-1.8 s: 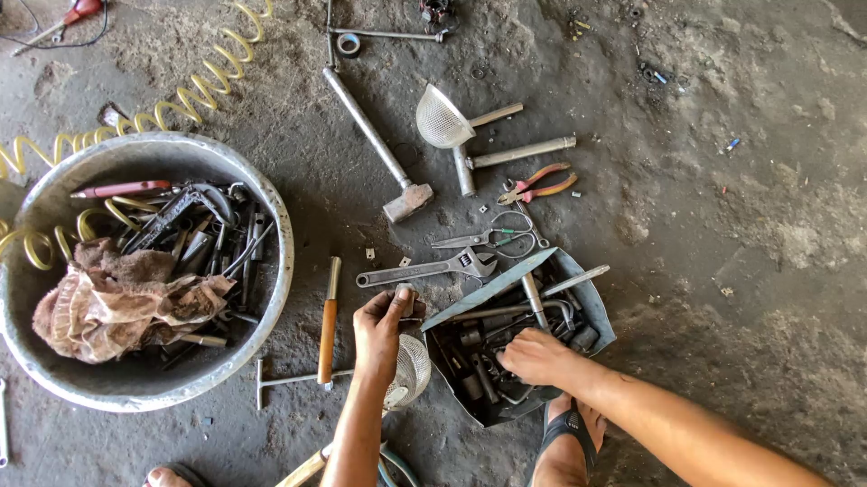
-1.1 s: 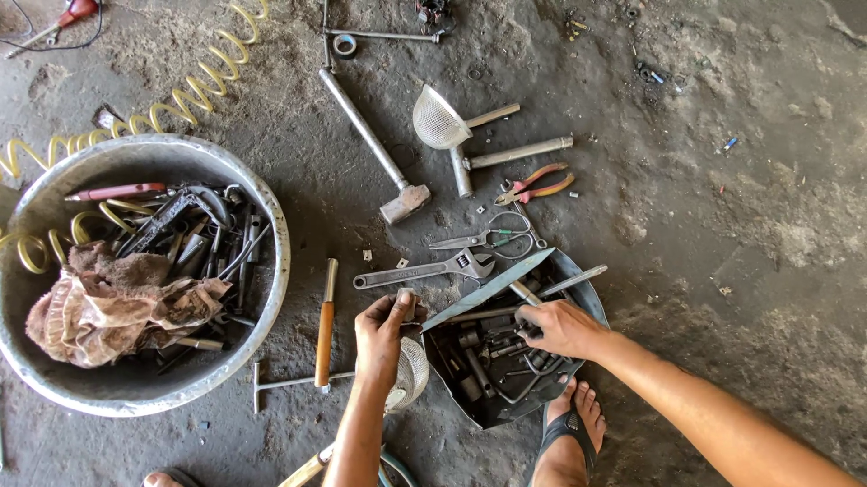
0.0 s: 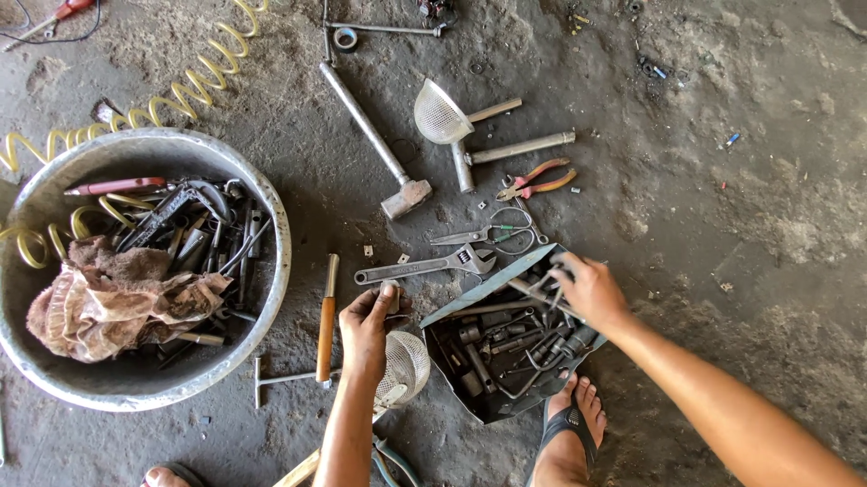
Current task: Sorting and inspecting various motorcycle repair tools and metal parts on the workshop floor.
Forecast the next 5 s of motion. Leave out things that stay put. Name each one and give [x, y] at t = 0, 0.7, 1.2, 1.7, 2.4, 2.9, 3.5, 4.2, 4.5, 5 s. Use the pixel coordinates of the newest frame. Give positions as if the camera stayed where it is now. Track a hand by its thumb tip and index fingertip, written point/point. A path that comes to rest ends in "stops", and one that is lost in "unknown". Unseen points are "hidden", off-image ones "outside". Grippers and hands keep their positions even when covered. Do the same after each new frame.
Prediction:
small flat metal plate: [394, 304] [397, 304] [403, 306] [403, 303] [402, 305] [407, 304] [416, 307] stops
left hand: [389, 287]/[400, 291] [392, 287]/[404, 291] [398, 289]/[410, 296] [398, 288]/[411, 294] [397, 288]/[409, 294] [402, 287]/[415, 295] [412, 289]/[422, 297] stops
right hand: [555, 274]/[554, 264] [526, 350]/[516, 340] [550, 366]/[534, 352] [557, 356]/[532, 329] [555, 368]/[544, 362] [518, 363]/[533, 365] [509, 364]/[516, 364] [508, 365]/[514, 366] [506, 358]/[512, 359] [515, 362]/[511, 346]

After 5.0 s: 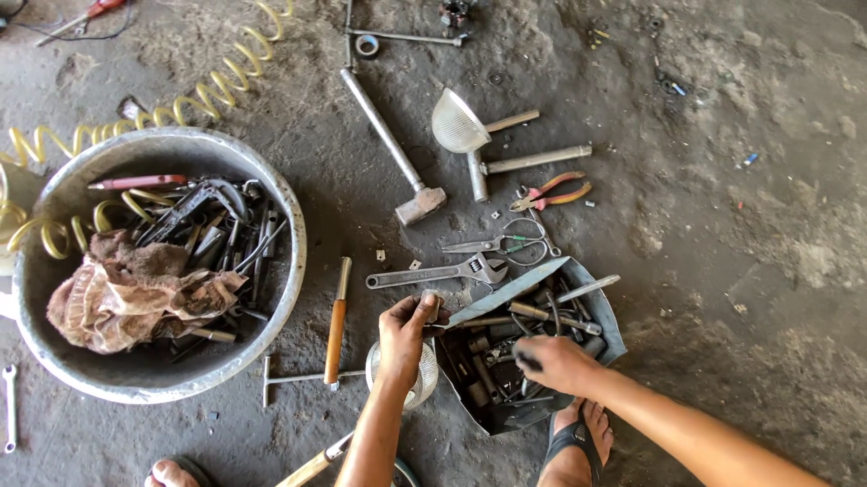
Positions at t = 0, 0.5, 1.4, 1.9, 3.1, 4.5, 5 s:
sledgehammer with long steel handle: [389, 145] [389, 145] [389, 145] [389, 145] [387, 166] [379, 236] [379, 236]
small flat metal plate: [433, 313] [444, 317] [471, 326] [447, 301] [346, 301] [380, 322] [386, 320]
thin metal punch: hidden [501, 329] [499, 322] [537, 339] hidden hidden hidden
dark metal socket: [527, 360] [521, 310] [519, 334] [539, 310] hidden hidden hidden
left hand: [431, 296]/[439, 305] [440, 301]/[447, 305] [490, 339]/[481, 329] [452, 292]/[456, 297] [348, 301]/[350, 296] [383, 325]/[379, 317] [388, 325]/[377, 319]
right hand: [526, 373]/[523, 357] [516, 315]/[507, 313] [521, 304]/[512, 311] [534, 286]/[525, 297] [435, 226]/[414, 218] [431, 298]/[428, 277] [468, 297]/[471, 286]

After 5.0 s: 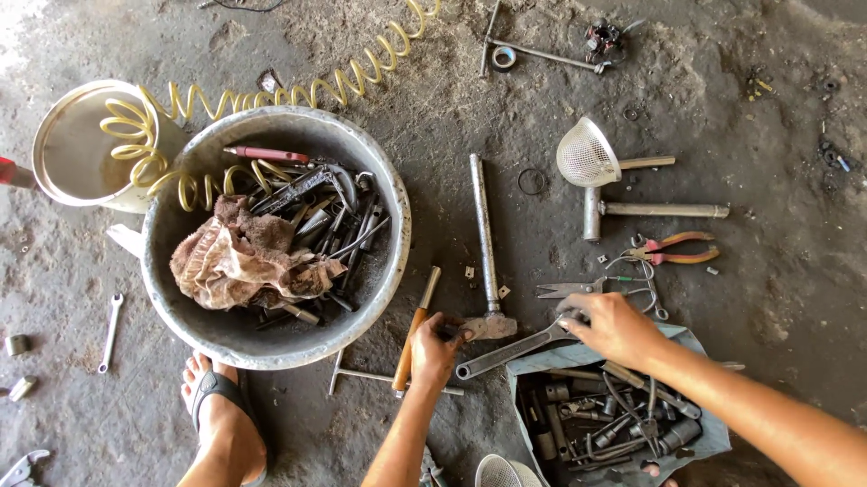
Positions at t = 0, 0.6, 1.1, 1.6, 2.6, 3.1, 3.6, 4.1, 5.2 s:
small steel hammer with cylindrical head: [645, 210] [645, 210] [645, 210] [638, 228] [576, 351] [573, 349] [532, 358] [516, 363] [529, 360]
small flat metal plate: [467, 329] [507, 326] [442, 307] [465, 321] [469, 325] [466, 324] stops
thin metal punch: hidden [512, 326] [479, 321] [450, 316] [452, 326] [451, 325] hidden hidden hidden
left hand: [470, 334]/[459, 325] [524, 334]/[513, 310] [452, 307]/[445, 300] [456, 323]/[450, 310] [457, 333]/[454, 319] [458, 332]/[454, 318] [458, 335]/[460, 318] stops
right hand: [566, 328]/[567, 317] [523, 311]/[520, 310] [615, 244]/[617, 220] [618, 239]/[625, 221] [551, 347]/[566, 351] [548, 348]/[566, 353] [511, 361]/[515, 343] [496, 368]/[506, 346] [500, 361]/[519, 358]

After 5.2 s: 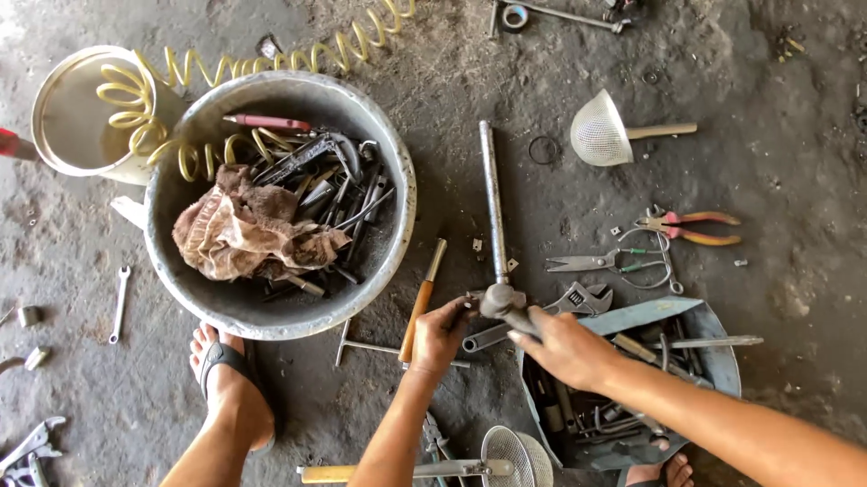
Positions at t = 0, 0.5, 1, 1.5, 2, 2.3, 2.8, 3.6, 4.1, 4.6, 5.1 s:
small steel hammer with cylindrical head: [545, 335] [627, 295] [623, 282] [607, 285] stops
mesh strainer with long wooden handle: [485, 467] [485, 467] [485, 467] [485, 467] [485, 467] [485, 467] [485, 467] [484, 484] outside outside outside
small flat metal plate: [474, 300] [444, 305] [478, 297] [572, 313] [586, 327] [585, 320] [602, 305] [650, 390] outside hidden hidden
thin metal punch: hidden hidden hidden [546, 318] [547, 317] [509, 329] [467, 341] stops
left hand: [469, 314]/[467, 296] [443, 300]/[443, 295] [468, 295]/[467, 301] [543, 325]/[544, 315] [542, 332]/[545, 313] [467, 329]/[472, 315] [473, 408]/[469, 391] [473, 464]/[473, 441] [573, 439]/[582, 408] outside outside
right hand: [513, 335]/[533, 333] [616, 296]/[630, 283] [607, 288]/[623, 275] [578, 313]/[564, 325] [597, 324]/[589, 302] [589, 329]/[589, 306] [612, 304]/[610, 289] [656, 376]/[652, 370] outside outside outside

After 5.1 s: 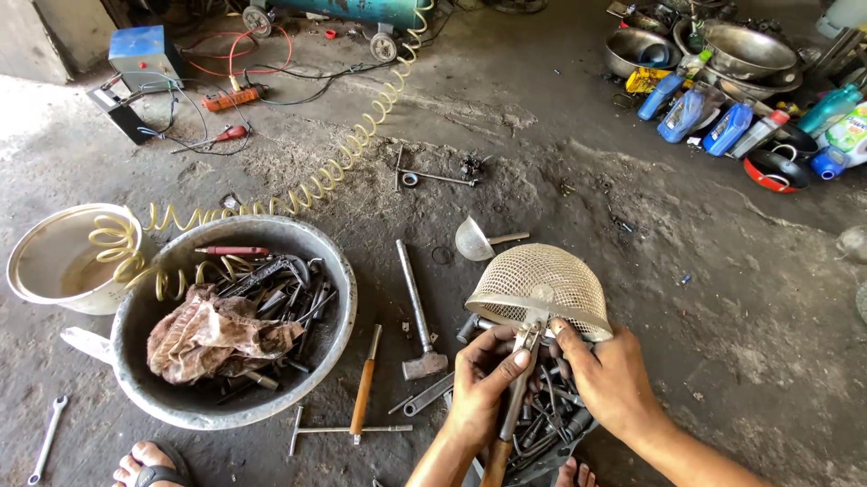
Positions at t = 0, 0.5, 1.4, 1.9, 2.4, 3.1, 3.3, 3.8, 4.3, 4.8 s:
mesh strainer with long wooden handle: [534, 322] [519, 347] [534, 334] [491, 333] [502, 317] [489, 323] [488, 324] [477, 329] stops
left hand: [525, 354]/[527, 338] [520, 361]/[524, 349] [518, 348]/[499, 321] [521, 372]/[519, 367] [524, 364]/[500, 358] [517, 355]/[507, 318] [521, 354]/[504, 319] [484, 340]/[489, 326] [487, 336]/[491, 318] [481, 331]/[486, 313]
right hand: [561, 329]/[557, 346] [560, 339]/[549, 344] [536, 361]/[524, 346] [563, 300]/[518, 310] [546, 324]/[534, 329] [545, 325]/[525, 332] [541, 328]/[527, 328] [533, 337]/[515, 334] [512, 352]/[511, 341] [519, 348]/[508, 345]

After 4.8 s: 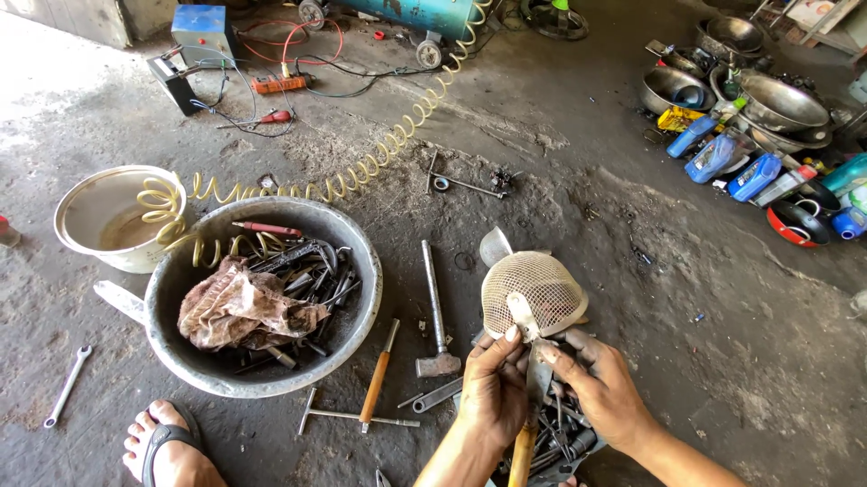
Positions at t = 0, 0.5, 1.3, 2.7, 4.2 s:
mesh strainer with long wooden handle: [534, 325] [525, 329] [526, 334] [517, 329] [515, 326]
left hand: [513, 330]/[517, 314] [507, 335]/[511, 328] [514, 343]/[525, 334] [492, 345]/[530, 343] [480, 335]/[507, 338]
right hand: [548, 351]/[535, 348] [546, 346]/[531, 348] [557, 347]/[549, 353] [540, 355]/[533, 335] [530, 347]/[522, 348]

